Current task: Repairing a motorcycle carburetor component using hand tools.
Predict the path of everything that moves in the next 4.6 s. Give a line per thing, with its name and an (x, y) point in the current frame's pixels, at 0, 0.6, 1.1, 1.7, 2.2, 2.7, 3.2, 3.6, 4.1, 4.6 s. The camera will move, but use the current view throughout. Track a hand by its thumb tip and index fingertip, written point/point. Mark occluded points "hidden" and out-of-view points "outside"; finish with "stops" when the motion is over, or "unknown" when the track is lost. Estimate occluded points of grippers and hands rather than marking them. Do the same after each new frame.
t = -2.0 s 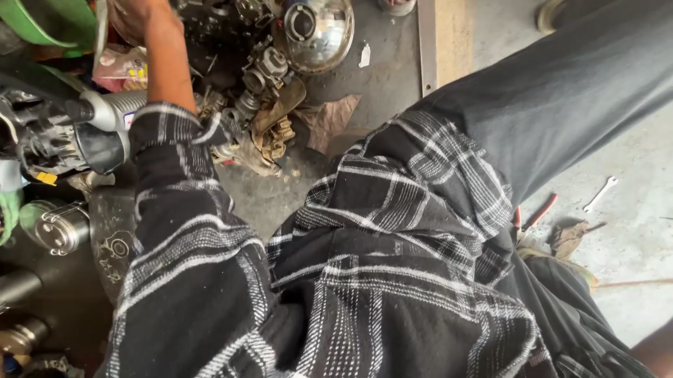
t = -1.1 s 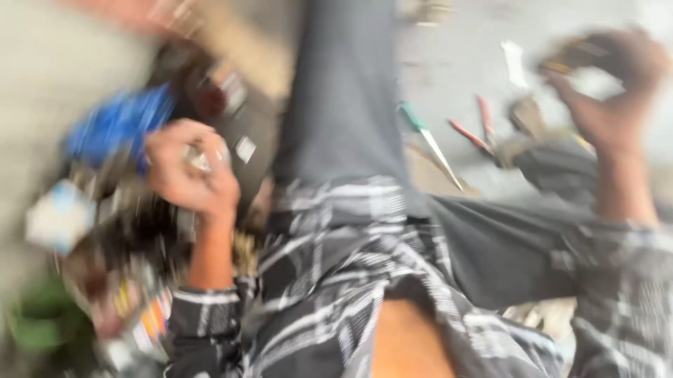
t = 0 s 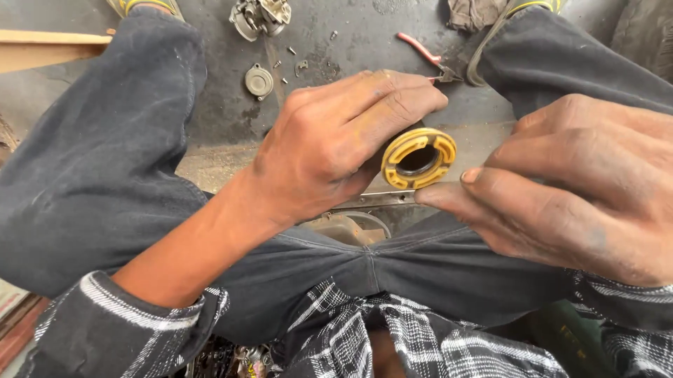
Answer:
black carburetor slide with yellow ring: (417, 159) (426, 157) (418, 170) (422, 171) (424, 146) (410, 147) (408, 156) (407, 155) (416, 124) (412, 114)
left hand: (404, 137)/(428, 98) (409, 151)/(447, 96) (391, 157)/(442, 124) (400, 160)/(440, 129) (405, 148)/(437, 102) (381, 133)/(428, 100) (393, 141)/(435, 113) (394, 143)/(432, 117) (380, 116)/(410, 86) (376, 101)/(411, 76)
right hand: (444, 203)/(467, 180) (416, 193)/(436, 160) (443, 200)/(450, 173) (468, 220)/(477, 199) (403, 200)/(424, 156) (411, 185)/(417, 143) (458, 210)/(469, 168) (455, 231)/(451, 187) (399, 193)/(423, 136) (389, 224)/(408, 134)

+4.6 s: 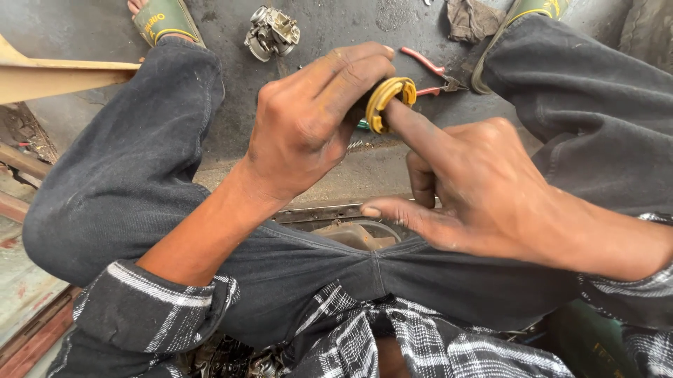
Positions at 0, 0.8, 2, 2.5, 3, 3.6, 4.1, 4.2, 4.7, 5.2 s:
black carburetor slide with yellow ring: (390, 104) (385, 136) (391, 141) hidden hidden (346, 38) (369, 28) (373, 31) (384, 16) (377, 15)
small metal retainer clip: (293, 78) (293, 78) (293, 78) hidden hidden hidden hidden hidden (408, 16) (378, 7)
left hand: (360, 96)/(382, 67) (379, 126)/(398, 101) (373, 130)/(394, 101) unknown
right hand: (378, 211)/(389, 123) (411, 159)/(430, 149) (462, 142)/(476, 126) unknown

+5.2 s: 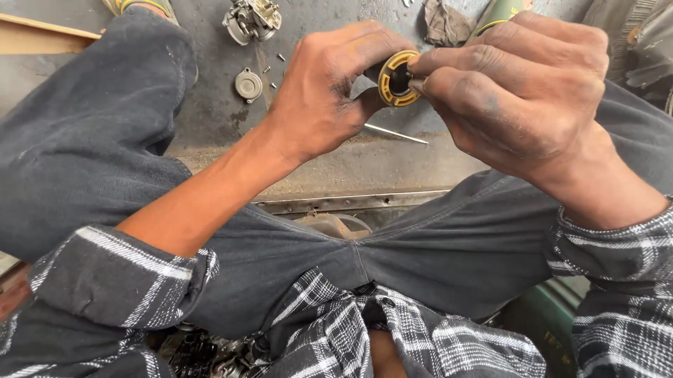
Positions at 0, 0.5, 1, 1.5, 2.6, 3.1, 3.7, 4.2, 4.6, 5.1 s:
black carburetor slide with yellow ring: (401, 79) (402, 75) (402, 66) (388, 60) hidden hidden (400, 58) (361, 62) (362, 24) (380, 43)
left hand: (414, 94)/(413, 51) (414, 92)/(421, 49) (393, 85)/(414, 43) (397, 88)/(398, 42) (414, 103)/(406, 79) (434, 90)/(398, 108) (395, 75)/(400, 29) (354, 63)/(346, 63) (355, 45)/(347, 17) (375, 56)/(386, 14)
right hand: (434, 63)/(450, 86) (435, 62)/(458, 72) (458, 9)/(473, 1) outside unknown

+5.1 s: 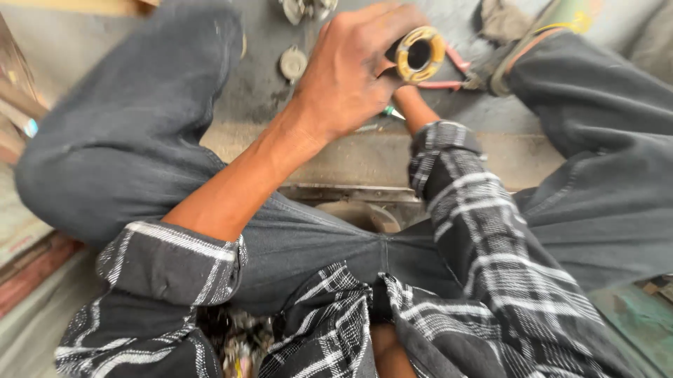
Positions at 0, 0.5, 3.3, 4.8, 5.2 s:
black carburetor slide with yellow ring: (419, 55) (430, 82) (394, 15) (395, 48) (393, 49)
green-handled screwdriver: (395, 112) (395, 112) outside hidden (601, 45)
left hand: (411, 66)/(428, 26) (434, 107)/(439, 61) (402, 40)/outside (402, 68)/(404, 35) (402, 75)/(402, 40)

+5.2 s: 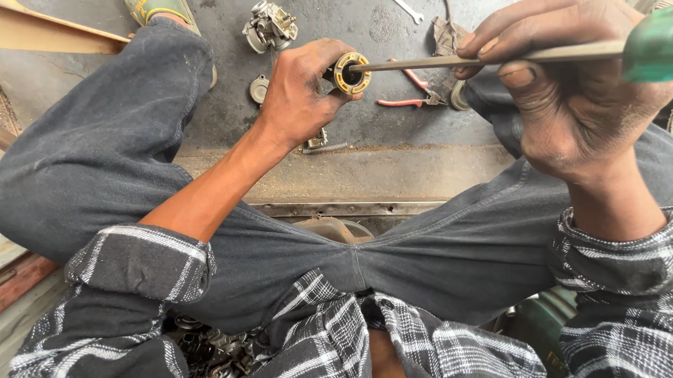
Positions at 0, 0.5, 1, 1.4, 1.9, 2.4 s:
green-handled screwdriver: (526, 57) (522, 66) (515, 106) (514, 102) (520, 88) (514, 107)
left hand: (363, 95)/(358, 64) (362, 92)/(358, 62) (363, 93)/(355, 61) (347, 80)/(356, 55) (341, 82)/(352, 52) (347, 82)/(361, 57)
right hand: (501, 65)/(503, 49) (505, 79)/(508, 60) (492, 88)/(498, 95) (488, 95)/(500, 88) (560, 108)/(555, 92) (490, 98)/(500, 98)

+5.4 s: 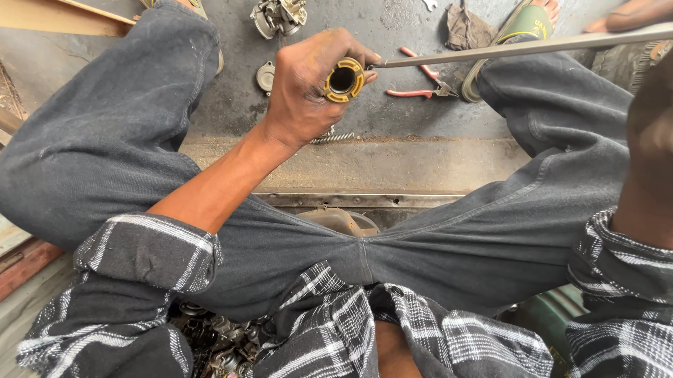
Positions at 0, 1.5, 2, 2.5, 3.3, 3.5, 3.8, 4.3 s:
black carburetor slide with yellow ring: (343, 80) (345, 77) (345, 72) (341, 67) (369, 21) (364, 13) (343, 1) (387, 63)
green-handled screwdriver: (557, 44) hidden hidden (574, 32) (444, 27) (471, 39) (476, 42) (455, 56)
small metal retainer clip: (369, 68) (372, 69) (372, 68) (371, 65) (402, 52) (411, 48) (426, 41) (397, 70)
left hand: (379, 72)/(364, 65) (380, 75)/(366, 62) (383, 72)/(379, 45) (387, 71)/(379, 52) (432, 39)/(417, 10) (430, 30)/(416, 2) (414, 18)/outside (407, 53)/(418, 34)

